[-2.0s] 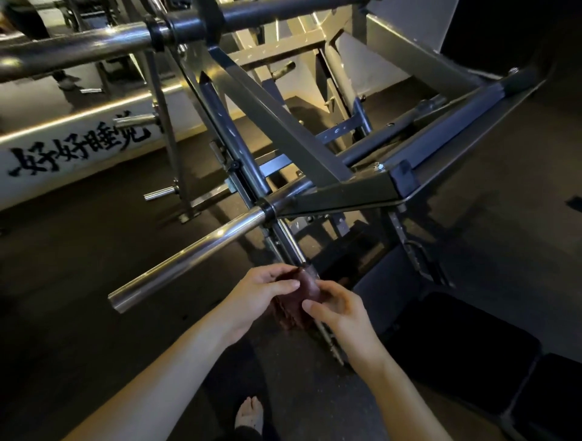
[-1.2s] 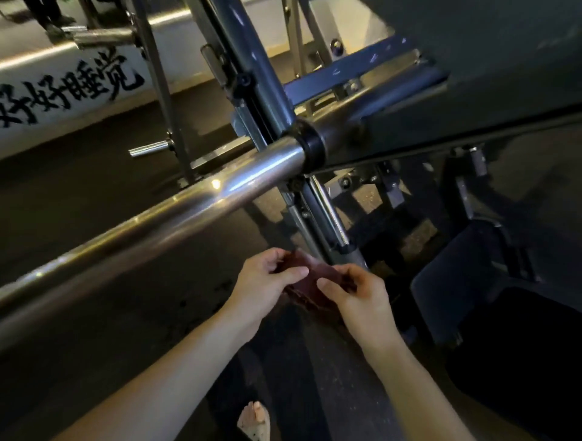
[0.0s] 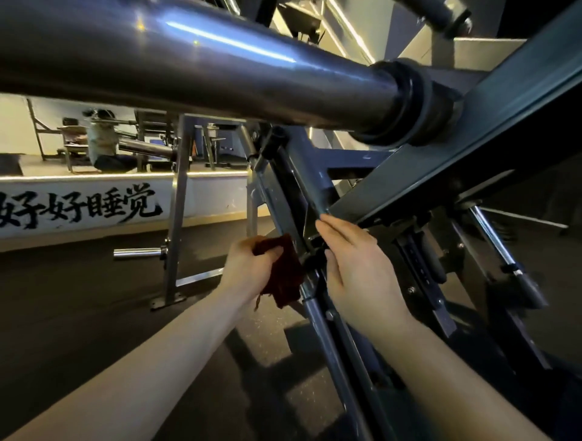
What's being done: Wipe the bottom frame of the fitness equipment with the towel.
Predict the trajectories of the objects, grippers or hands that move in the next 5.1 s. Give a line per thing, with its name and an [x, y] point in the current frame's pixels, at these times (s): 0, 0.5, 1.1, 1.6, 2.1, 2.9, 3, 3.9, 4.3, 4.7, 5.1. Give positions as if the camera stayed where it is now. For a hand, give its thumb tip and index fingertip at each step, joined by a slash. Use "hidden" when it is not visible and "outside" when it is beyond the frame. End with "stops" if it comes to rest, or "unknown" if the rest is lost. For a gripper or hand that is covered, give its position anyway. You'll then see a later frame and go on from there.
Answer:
dark red towel: [280, 270] [287, 259] [288, 270] [287, 268] [286, 274] [262, 239] [258, 220] [286, 247] [262, 185] [259, 175] [257, 228]
left hand: [280, 246]/[279, 240] [285, 239]/[283, 235] [292, 256]/[293, 248] [286, 248]/[285, 244] [292, 260]/[295, 250] [255, 223]/[250, 219] [260, 214]/[251, 205] [289, 239]/[291, 228] [270, 185]/[266, 177] [265, 174]/[259, 164] [257, 216]/[254, 211]
right hand: [326, 257]/[318, 222] [321, 274]/[314, 235] [318, 271]/[312, 234] [317, 277]/[311, 235] [315, 275]/[310, 234] [316, 273]/[311, 233] [316, 275]/[311, 233] [316, 277]/[311, 229] [315, 276]/[310, 231] [317, 274]/[311, 232] [311, 274]/[307, 226]

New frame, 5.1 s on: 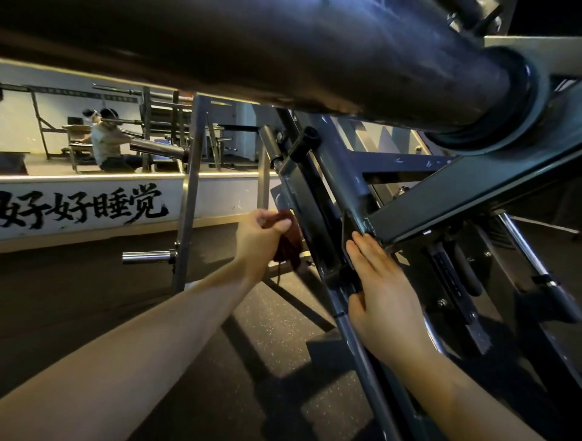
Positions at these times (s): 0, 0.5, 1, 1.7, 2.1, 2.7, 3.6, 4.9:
dark red towel: [286, 236] [278, 199] [279, 201] [255, 201] [285, 199] [305, 231] [337, 306] [339, 307]
left hand: [287, 223]/[283, 217] [276, 185]/[272, 179] [276, 188]/[272, 183] [249, 184]/[241, 180] [293, 205]/[290, 195] [308, 227]/[306, 218] [348, 301]/[349, 290] [345, 310]/[349, 294]
right hand: [352, 289]/[347, 237] [354, 300]/[348, 246] [354, 297]/[349, 243] [354, 295]/[349, 242] [354, 294]/[349, 240] [367, 286]/[352, 236] [412, 356]/[406, 304] [390, 362]/[396, 304]

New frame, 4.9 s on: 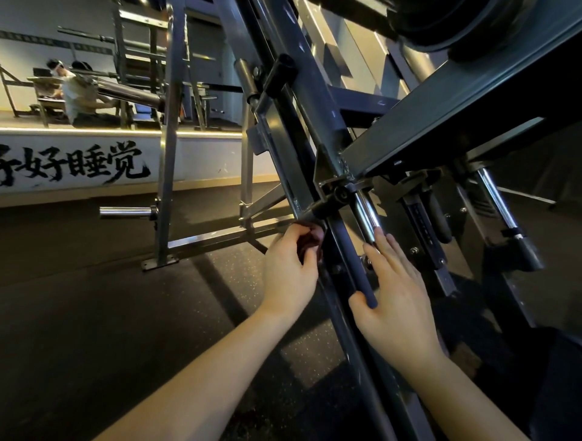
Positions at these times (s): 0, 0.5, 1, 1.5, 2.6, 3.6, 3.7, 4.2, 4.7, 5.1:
dark red towel: [309, 242] [317, 249] [313, 320] [346, 326] [319, 291] [340, 355] [343, 367] [358, 365] [360, 406] [350, 369]
left hand: [315, 245]/[319, 229] [319, 259]/[323, 241] [316, 305]/[317, 296] [336, 316]/[343, 308] [325, 291]/[326, 277] [346, 347]/[348, 336] [348, 354]/[350, 344] [367, 362]/[370, 352] [362, 397]/[364, 384] [352, 356]/[353, 351]
right hand: [354, 289]/[363, 238] [356, 289]/[365, 236] [362, 334]/[355, 300] [329, 340]/[340, 300] [359, 370]/[354, 327] [370, 393]/[364, 346] [370, 395]/[365, 347] [388, 431]/[378, 377] [395, 439]/[380, 388] [398, 432]/[386, 383]

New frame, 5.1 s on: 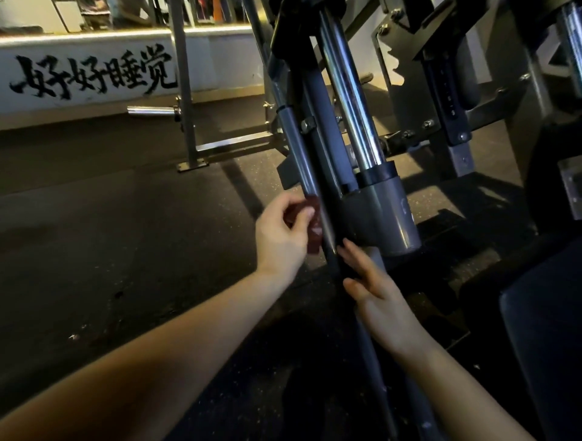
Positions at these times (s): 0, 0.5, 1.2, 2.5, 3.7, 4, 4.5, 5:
dark red towel: [306, 223] [312, 233] [331, 305] [349, 359] [345, 324] [370, 405] [373, 394] [384, 409]
left hand: [310, 212]/[311, 207] [317, 224]/[316, 217] [339, 310]/[341, 303] [331, 259]/[328, 254] [335, 267]/[318, 252] [345, 314]/[343, 271] [337, 301]/[340, 271] [338, 302]/[340, 271]
right hand: [346, 278]/[343, 238] [345, 271]/[348, 235] [372, 298]/[357, 272] [370, 352]/[371, 351] [357, 308]/[361, 309] [391, 403]/[392, 405] [389, 387]/[396, 383] [395, 404]/[401, 406]

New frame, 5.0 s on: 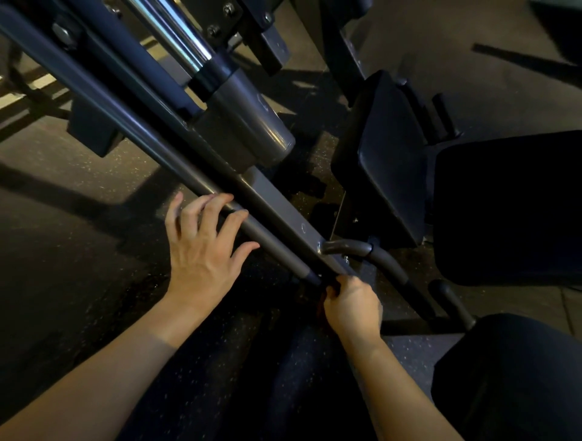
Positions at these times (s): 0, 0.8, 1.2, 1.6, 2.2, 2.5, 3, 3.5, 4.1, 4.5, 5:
dark red towel: [327, 293] [288, 288] [327, 303] [369, 312] [356, 297] [357, 295] [344, 282] [342, 280] [338, 231] [311, 225] [309, 233]
left hand: [249, 241]/[234, 210] [248, 241]/[233, 210] [249, 244]/[233, 211] [268, 256]/[256, 211] [276, 256]/[272, 203] [277, 257]/[269, 202] [282, 257]/[269, 202] [278, 259]/[268, 202] [255, 239]/[243, 193] [254, 239]/[237, 194] [243, 232]/[229, 189]
right hand: [333, 283]/[336, 281] [299, 281]/[305, 285] [342, 292]/[347, 288] [387, 304]/[390, 300] [360, 295]/[363, 283] [363, 292]/[364, 281] [344, 276]/[346, 262] [338, 274]/[337, 260] [342, 220]/[355, 208] [308, 216]/[311, 203] [312, 228]/[310, 229]

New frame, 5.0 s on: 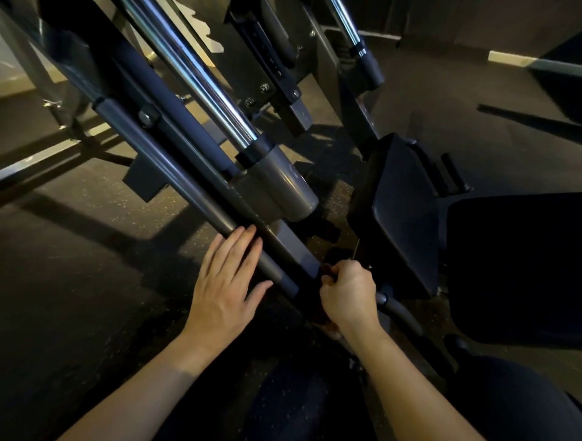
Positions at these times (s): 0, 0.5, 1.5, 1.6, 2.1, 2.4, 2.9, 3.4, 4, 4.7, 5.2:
dark red towel: [326, 280] [317, 275] [305, 188] [284, 204] [289, 190] [318, 191] [326, 190] [323, 184] [309, 179] [321, 164] [314, 155]
left hand: [266, 276]/[257, 237] [258, 252]/[241, 218] [266, 217]/[236, 177] [244, 215]/[234, 178] [250, 209]/[239, 177] [273, 212]/[241, 177] [291, 203]/[245, 174] [309, 190]/[246, 172] [285, 176]/[273, 156] [288, 179]/[255, 173] [283, 174]/[232, 174]
right hand: [329, 276]/[327, 276] [310, 268]/[312, 263] [296, 184]/[293, 168] [275, 207]/[274, 195] [276, 181]/[278, 166] [308, 169]/[298, 159] [309, 164]/[301, 163] [297, 171]/[290, 179] [294, 168]/[286, 170] [310, 157]/[300, 152] [308, 156]/[296, 145]

